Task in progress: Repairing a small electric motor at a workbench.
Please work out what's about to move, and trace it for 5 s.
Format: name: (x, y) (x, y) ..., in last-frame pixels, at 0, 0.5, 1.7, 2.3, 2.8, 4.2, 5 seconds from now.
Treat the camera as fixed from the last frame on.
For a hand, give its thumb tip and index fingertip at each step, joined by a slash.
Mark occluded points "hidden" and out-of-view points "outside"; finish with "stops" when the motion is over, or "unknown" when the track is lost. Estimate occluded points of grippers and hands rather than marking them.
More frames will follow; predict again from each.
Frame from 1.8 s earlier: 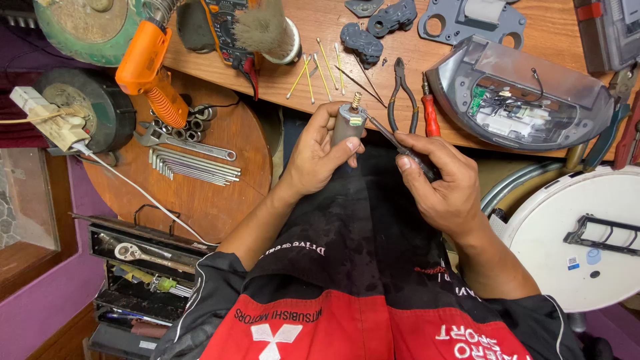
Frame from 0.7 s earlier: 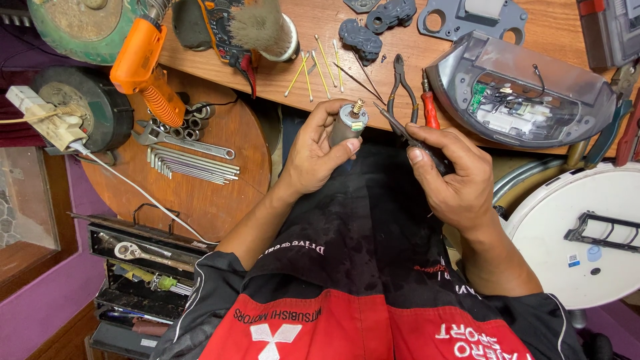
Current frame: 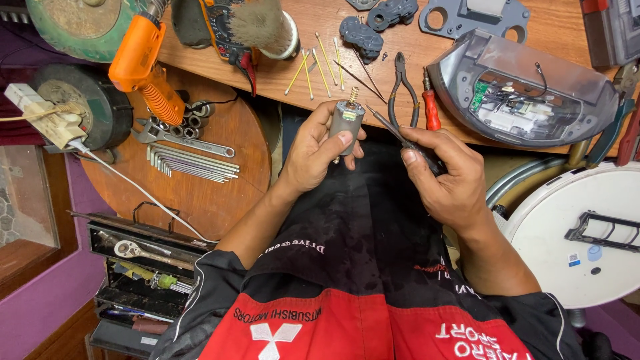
small cylindrical electric motor: (347, 122) (348, 124) (349, 127) (349, 127) (351, 129) (348, 149) (349, 130)
left hand: (349, 136)/(356, 109) (352, 139)/(355, 106) (354, 144)/(360, 109) (355, 140)/(357, 108) (355, 145)/(363, 113) (369, 161)/(353, 126) (364, 149)/(364, 112)
right hand: (406, 148)/(401, 130) (409, 149)/(402, 131) (405, 152)/(394, 141) (413, 150)/(402, 142) (406, 154)/(394, 144) (407, 159)/(397, 149) (417, 155)/(401, 143)

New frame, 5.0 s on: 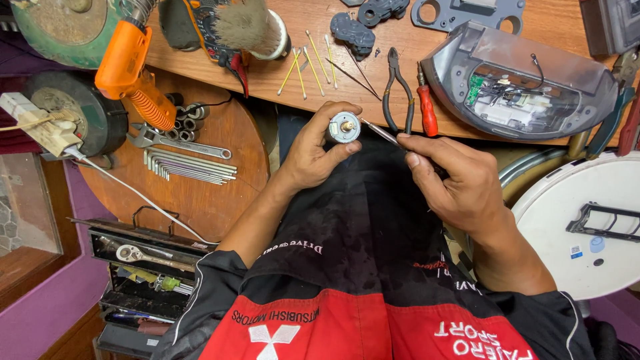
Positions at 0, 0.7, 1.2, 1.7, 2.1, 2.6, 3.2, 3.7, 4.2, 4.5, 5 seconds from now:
small cylindrical electric motor: (343, 127) (340, 131) (340, 129) (323, 121) (324, 125) (342, 141) (344, 145) (343, 153) (343, 151) (344, 149) (346, 146)
screwdriver with translucent gray handle: (396, 141) (389, 142) (399, 128) (398, 49) (409, 64) stops
metal tweezers: (360, 76) (360, 76) (360, 76) (360, 76) (365, 80) (383, 139) (375, 148) (373, 155) (388, 147) stops
left hand: (359, 146)/(357, 109) (360, 141)/(351, 115) (352, 133)/(348, 111) (343, 129)/(334, 109) (345, 131)/(332, 111) (360, 147)/(353, 125) (357, 151)/(358, 132) (352, 156)/(352, 140) (357, 156)/(356, 142) (362, 148)/(356, 136) (349, 137)/(351, 132)
right hand: (411, 151)/(394, 139) (404, 154)/(392, 145) (409, 150)/(396, 135) (385, 88)/(393, 59) (382, 99)/(370, 70) (387, 146)/(380, 140) (385, 148)/(383, 143) (381, 151)/(383, 154) (380, 149)/(378, 146) (389, 147)/(382, 148) (384, 148)/(375, 149)

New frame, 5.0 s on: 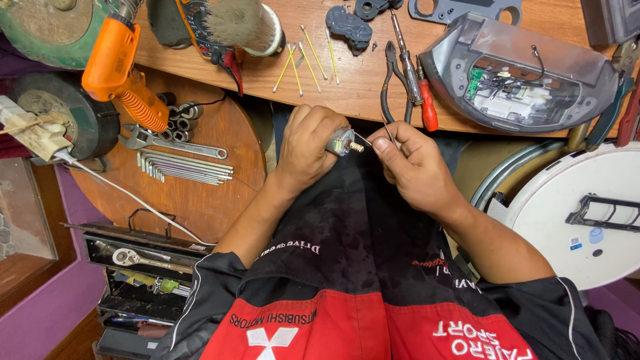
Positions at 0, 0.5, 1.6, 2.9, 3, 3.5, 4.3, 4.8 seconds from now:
small cylindrical electric motor: (341, 141) (344, 136) (329, 130) (329, 130) (329, 128) (337, 122) (327, 126) (333, 138)
metal tweezers: (384, 140) (382, 133) (377, 97) (362, 84) stops
dark-handled cutting pliers: (394, 74) (394, 74) (394, 74) (390, 82) (391, 81) (395, 105) (348, 130) (361, 145)
left hand: (344, 132)/(346, 127) (351, 132)/(352, 124) (350, 134)/(335, 114) (351, 139)/(329, 115) (349, 138)/(329, 113) (353, 139)/(344, 107) (346, 132)/(334, 107) (354, 135)/(339, 120)
right hand: (380, 143)/(370, 144) (378, 133)/(373, 133) (384, 115)/(375, 97) (401, 115)/(410, 78) (413, 113)/(423, 78) (431, 120)/(425, 85) (413, 137)/(381, 119) (371, 155)/(390, 160)

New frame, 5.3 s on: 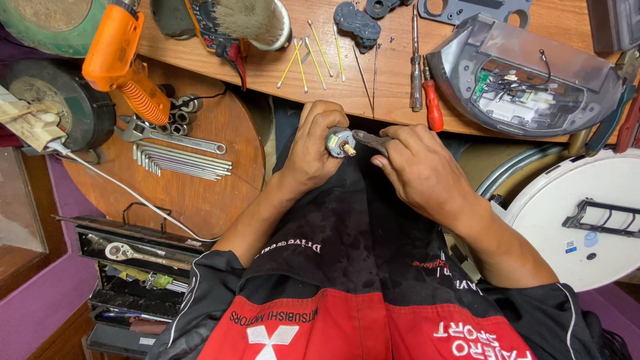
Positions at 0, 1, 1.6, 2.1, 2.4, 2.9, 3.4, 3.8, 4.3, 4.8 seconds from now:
small cylindrical electric motor: (340, 143) (330, 138) (340, 135) (340, 137) (342, 137) (340, 123) (343, 124) (342, 130) (344, 138) (344, 140)
dark-handled cutting pliers: (380, 143) (395, 140) (386, 138) (385, 137) (386, 138) (404, 116) (403, 151) (385, 174) stops
left hand: (354, 136)/(347, 125) (351, 132)/(334, 121) (350, 151)/(357, 131) (362, 150)/(361, 131) (364, 148)/(361, 133) (364, 143)/(353, 127) (354, 138)/(353, 113) (351, 140)/(360, 119) (355, 149)/(364, 123) (359, 154)/(364, 125)
right hand: (375, 156)/(387, 154) (387, 149)/(390, 155) (407, 129)/(407, 128) (410, 132)/(409, 127) (413, 135)/(422, 146) (405, 135)/(431, 132) (388, 169)/(389, 153) (385, 194)/(384, 175) (401, 180)/(376, 207) (403, 178)/(378, 205)

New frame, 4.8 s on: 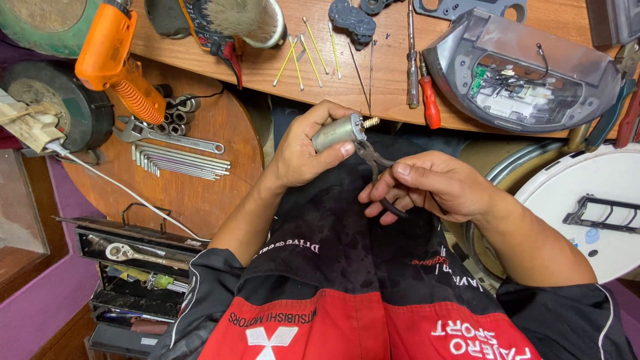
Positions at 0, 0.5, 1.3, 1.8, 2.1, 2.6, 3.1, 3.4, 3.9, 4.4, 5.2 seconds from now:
small cylindrical electric motor: (339, 133) (339, 135) (342, 140) (343, 144) (350, 140) (352, 143) (348, 145) (349, 145) (351, 146) (362, 144) (348, 134)
dark-handled cutting pliers: (377, 163) (380, 163) (387, 165) (391, 165) (391, 162) (393, 167) (397, 167) (399, 169) (397, 168) (380, 172) (395, 166)
left hand: (354, 147)/(358, 118) (357, 155)/(356, 123) (359, 158)/(356, 125) (359, 160)/(354, 128) (366, 159)/(361, 121) (367, 164)/(361, 123) (365, 164)/(355, 122) (365, 163)/(357, 121) (365, 164)/(358, 124) (375, 157)/(366, 125) (371, 146)/(350, 116)
right hand: (397, 169)/(373, 197) (398, 166)/(376, 196) (393, 161)/(381, 193) (389, 166)/(391, 198) (388, 167)/(386, 197) (400, 168)/(383, 202) (396, 165)/(387, 201) (394, 166)/(391, 203) (394, 170)/(405, 201) (372, 177)/(380, 203) (383, 178)/(374, 197)

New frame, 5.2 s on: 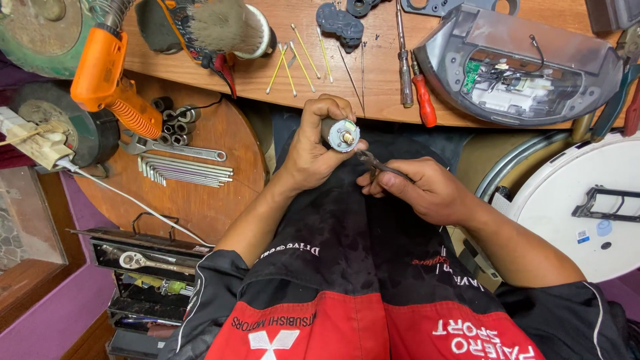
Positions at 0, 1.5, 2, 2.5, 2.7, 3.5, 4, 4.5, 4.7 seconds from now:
small cylindrical electric motor: (341, 135) (328, 123) (327, 124) (327, 124) (324, 122) (327, 129) (331, 119) (326, 124) (328, 124)
metal tweezers: (357, 81) (357, 81) (357, 81) (357, 81) (357, 81) (359, 73) (382, 98) (373, 136) (371, 140)
dark-handled cutting pliers: (381, 168) (371, 66) stops
left hand: (365, 146)/(342, 117) (339, 129)/(319, 109) (339, 130)/(317, 112) (342, 128)/(316, 113) (343, 128)/(315, 112) (330, 132)/(320, 123) (337, 137)/(334, 98) (307, 125)/(337, 104) (309, 120)/(340, 105)
right hand: (378, 178)/(371, 197) (397, 87)/(407, 79) (411, 92)/(408, 72) (397, 93)/(395, 88) (369, 99)/(375, 92) (369, 89)/(382, 83) (401, 119)/(392, 100) (381, 147)/(371, 129) (376, 146)/(368, 130)

